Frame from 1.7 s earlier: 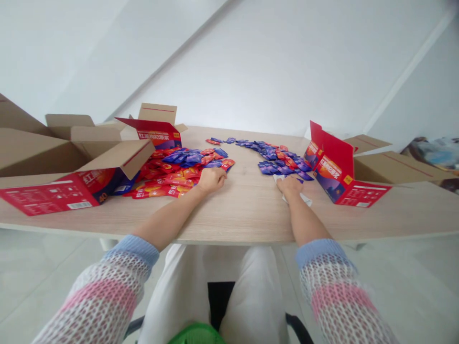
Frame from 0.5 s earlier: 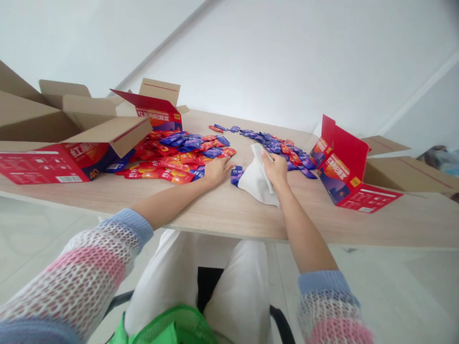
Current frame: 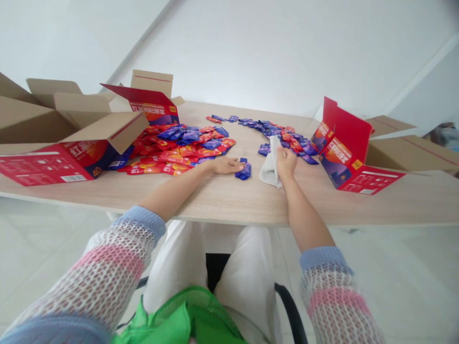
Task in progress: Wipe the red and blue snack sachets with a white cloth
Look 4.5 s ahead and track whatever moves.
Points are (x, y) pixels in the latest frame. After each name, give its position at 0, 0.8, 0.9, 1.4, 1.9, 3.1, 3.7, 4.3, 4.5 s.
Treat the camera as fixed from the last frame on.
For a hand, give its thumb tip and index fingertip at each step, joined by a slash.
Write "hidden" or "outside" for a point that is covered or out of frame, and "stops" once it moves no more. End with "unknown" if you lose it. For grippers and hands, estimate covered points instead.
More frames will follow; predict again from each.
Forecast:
white cloth: (271, 165) (246, 179) (247, 179) (266, 175) (254, 182) (251, 182) (264, 175) (251, 180) (256, 179)
blue and red snack sachet: (243, 170) (238, 181) (239, 181) (242, 174) stops
left hand: (243, 171)/(246, 169) (232, 186)/(241, 164) (232, 185)/(241, 165) (236, 186)/(244, 165) (235, 185)/(244, 164) (233, 183)/(235, 146) (234, 185)/(241, 156) stops
right hand: (281, 147)/(276, 152) (240, 178)/(238, 169) (240, 176)/(239, 170) (258, 165)/(260, 162) (244, 175)/(241, 169) (240, 176)/(236, 171) (256, 164)/(256, 160) (243, 174)/(237, 169) (248, 172)/(244, 167)

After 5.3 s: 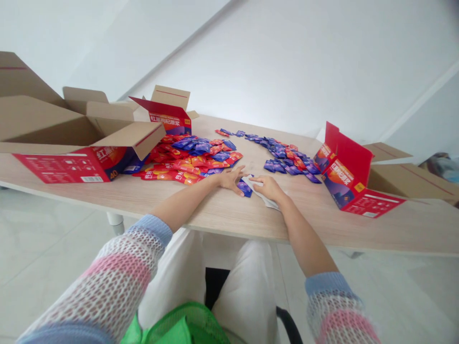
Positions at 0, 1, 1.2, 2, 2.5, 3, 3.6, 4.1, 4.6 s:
white cloth: (261, 193) (265, 201) (270, 199) (257, 198) (267, 193) (275, 190) (261, 194) (274, 193) (258, 192)
left hand: (242, 197)/(248, 170) (241, 198)/(250, 172) (240, 198)/(250, 173) (241, 197)/(247, 174) (243, 196)/(246, 169) (243, 196)/(246, 163) (243, 196)/(242, 159) (244, 196)/(244, 162) unknown
right hand: (253, 186)/(248, 179) (257, 197)/(250, 193) (261, 190)/(256, 185) (246, 191)/(243, 185) (255, 183)/(255, 179) (268, 176)/(265, 174) (250, 185)/(247, 181) (264, 181)/(263, 177) (251, 185)/(249, 176)

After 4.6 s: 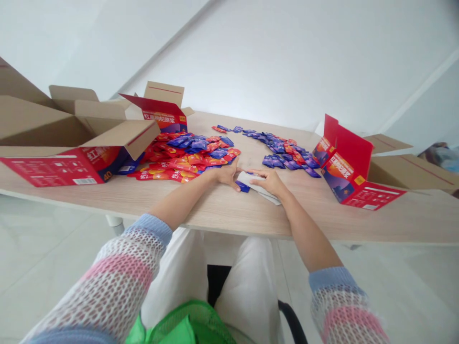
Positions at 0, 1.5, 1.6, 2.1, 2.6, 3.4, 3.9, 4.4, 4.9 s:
white cloth: (257, 187) (254, 191) (253, 193) (262, 192) (266, 187) (261, 196) (270, 190) (256, 191) (267, 186)
right hand: (249, 181)/(248, 171) (247, 173)/(246, 172) (243, 178)/(242, 175) (254, 177)/(255, 174) (258, 172)/(257, 168) (249, 188)/(243, 182) (261, 174)/(261, 170) (244, 184)/(242, 179) (259, 173)/(260, 170)

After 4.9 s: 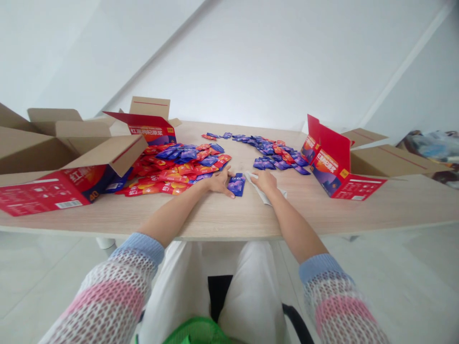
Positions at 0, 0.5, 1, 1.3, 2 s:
white cloth: (260, 189) (249, 198) (256, 193) (258, 189) (261, 191)
right hand: (250, 178)/(251, 174) (237, 190)/(234, 185) (245, 182)/(244, 178) (250, 179)/(249, 173) (249, 179)/(252, 177)

